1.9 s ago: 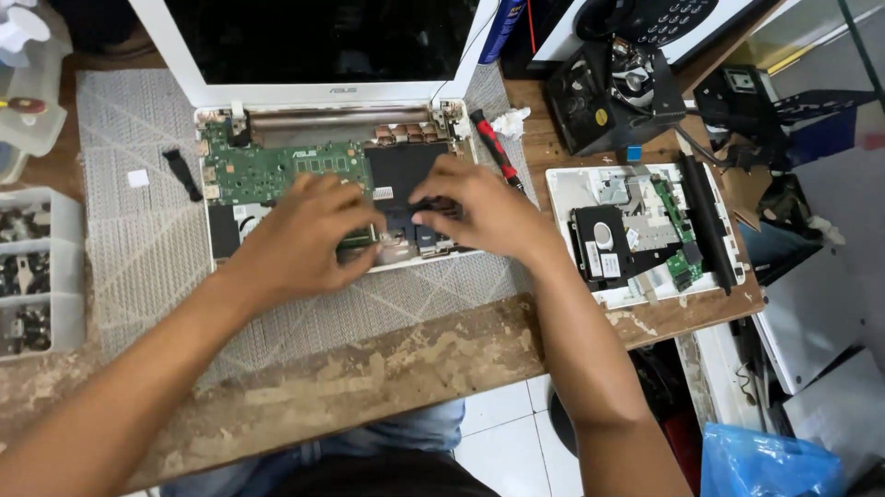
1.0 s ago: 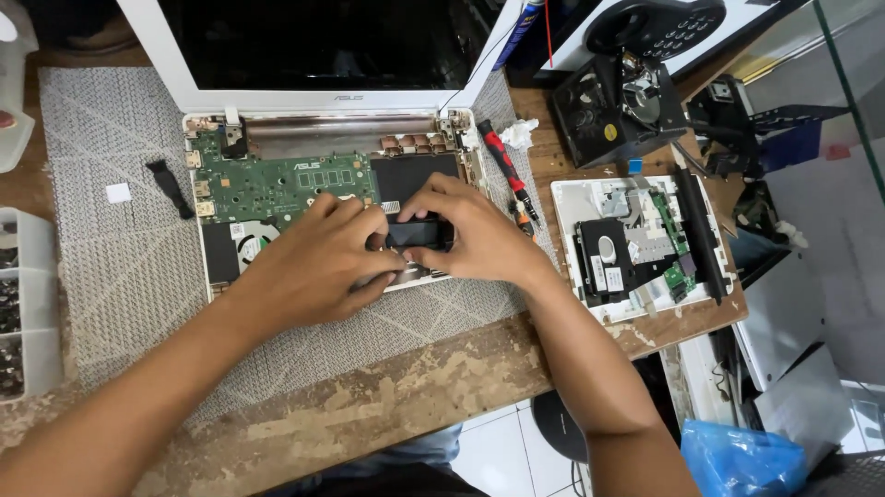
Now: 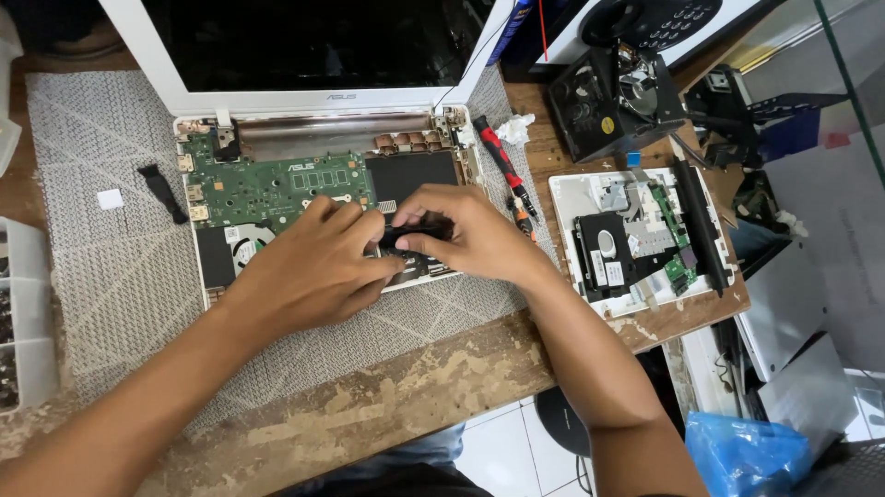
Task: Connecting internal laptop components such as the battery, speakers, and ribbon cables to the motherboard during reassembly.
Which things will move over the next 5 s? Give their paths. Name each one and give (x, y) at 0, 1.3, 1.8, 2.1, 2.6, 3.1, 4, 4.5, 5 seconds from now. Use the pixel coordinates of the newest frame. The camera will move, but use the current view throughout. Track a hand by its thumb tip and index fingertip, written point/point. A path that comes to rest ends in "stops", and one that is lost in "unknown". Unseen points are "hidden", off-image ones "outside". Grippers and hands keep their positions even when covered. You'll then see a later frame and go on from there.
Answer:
right hand: (399, 242)/(392, 226) (399, 243)/(392, 229) (411, 251)/(392, 227) (411, 254)/(387, 227) (416, 260)/(391, 228) (415, 259)/(389, 228) (409, 264)/(390, 222) (413, 253)/(402, 226) (414, 251)/(405, 223)

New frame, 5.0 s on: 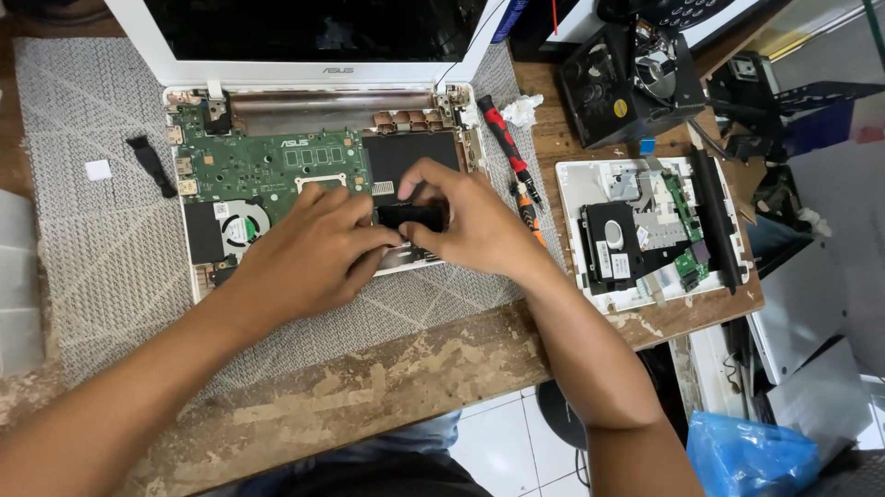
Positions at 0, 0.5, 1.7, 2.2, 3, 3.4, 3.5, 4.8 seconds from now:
black laptop speaker module: (413, 217) (421, 229) (425, 230) (426, 232) (429, 249) (428, 242) (428, 241) (426, 248)
right hand: (410, 235)/(402, 205) (419, 236)/(411, 216) (420, 236)/(410, 213) (418, 235)/(411, 210) (428, 256)/(417, 211) (433, 245)/(422, 206) (432, 245)/(421, 207) (416, 246)/(406, 237)

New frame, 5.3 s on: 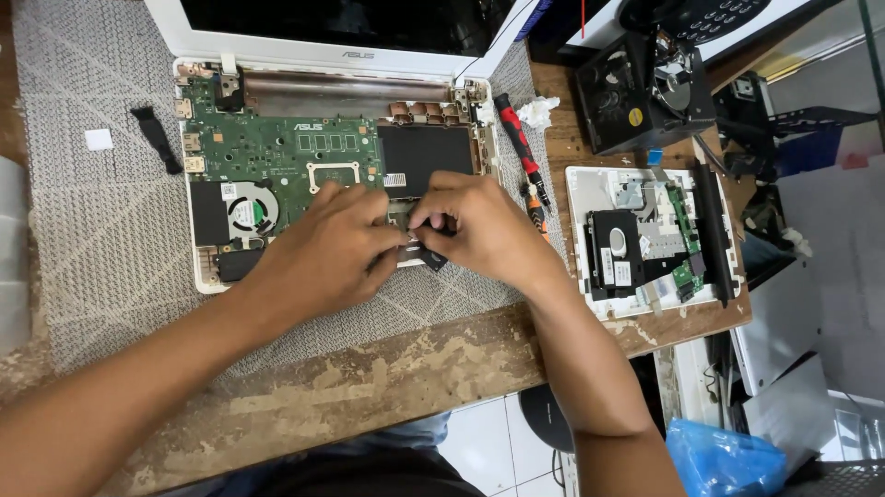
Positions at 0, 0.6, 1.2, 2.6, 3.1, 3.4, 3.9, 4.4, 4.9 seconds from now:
black laptop speaker module: (433, 247) (433, 249) (432, 242) (435, 255) (438, 242) (434, 235) stops
left hand: (389, 253)/(387, 260) (381, 253)/(386, 254) (380, 253)/(392, 246) (387, 248)/(400, 242) (387, 249)/(407, 241) (388, 249)/(396, 250) (391, 249)/(394, 253) (383, 236)/(415, 240) (378, 237)/(413, 228)
right hand: (420, 238)/(411, 230) (423, 235)/(415, 227) (432, 237)/(431, 195) (437, 251)/(430, 244) (445, 231)/(441, 213) (445, 223)/(438, 210) (445, 217)/(436, 202) (455, 243)/(447, 209) (459, 254)/(449, 209)

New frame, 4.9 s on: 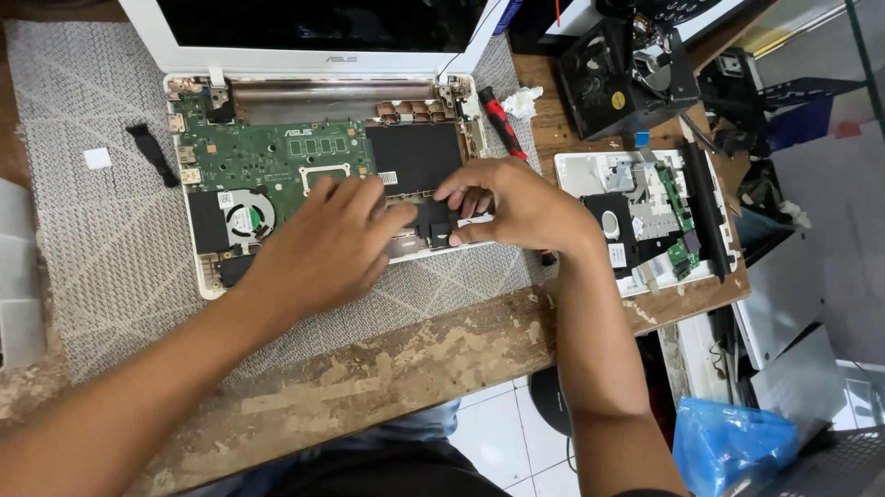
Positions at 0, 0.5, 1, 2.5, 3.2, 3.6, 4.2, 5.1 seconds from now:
black laptop speaker module: (429, 222) (423, 219) (423, 219) (423, 220) (420, 222) (421, 221) (420, 221) (398, 216)
left hand: (373, 232)/(407, 221) (377, 234)/(393, 194) (381, 234)/(387, 203) (380, 232)/(381, 210) (373, 227)/(387, 216) (375, 247)/(382, 251) (366, 243)/(374, 251) (334, 253)/(340, 253)
right hand: (452, 244)/(440, 200) (450, 245)/(445, 202) (452, 243)/(442, 201) (448, 231)/(435, 199) (449, 232)/(427, 213) (449, 232)/(428, 215) (444, 228)/(425, 216) (411, 239)/(384, 239)

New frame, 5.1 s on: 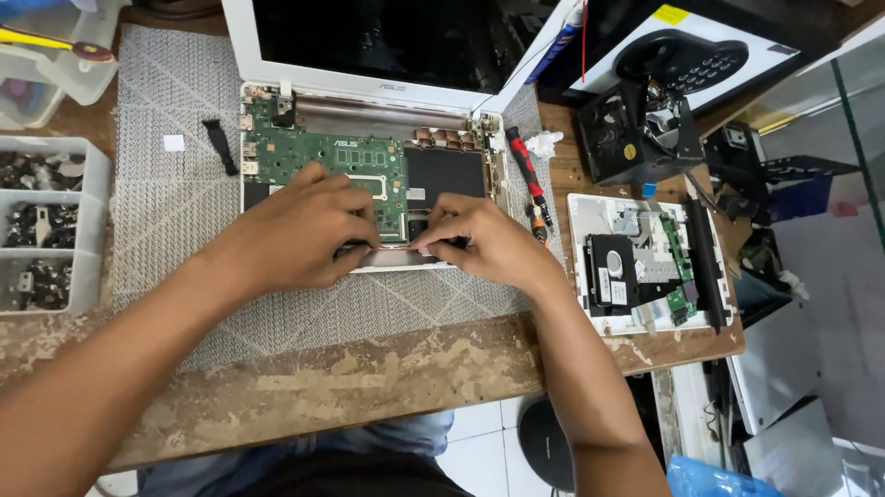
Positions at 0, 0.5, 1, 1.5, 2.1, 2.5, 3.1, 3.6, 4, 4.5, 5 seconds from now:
left hand: (362, 253)/(367, 255) (365, 250)/(369, 248) (362, 255)/(366, 257) (362, 258)/(355, 261) (358, 257)/(343, 271) (356, 259)/(342, 272) (363, 256)/(349, 271) (353, 261)/(343, 271) (349, 262)/(341, 266) (396, 257)/(412, 223) (428, 315)/(438, 246)
right hand: (432, 250)/(409, 247) (424, 249)/(402, 247) (427, 252)/(406, 252) (425, 252)/(408, 255) (431, 253)/(417, 251) (432, 252)/(414, 252) (436, 254)/(419, 248) (440, 250)/(422, 246) (447, 238)/(429, 235) (470, 214)/(463, 210) (454, 245)/(458, 238)

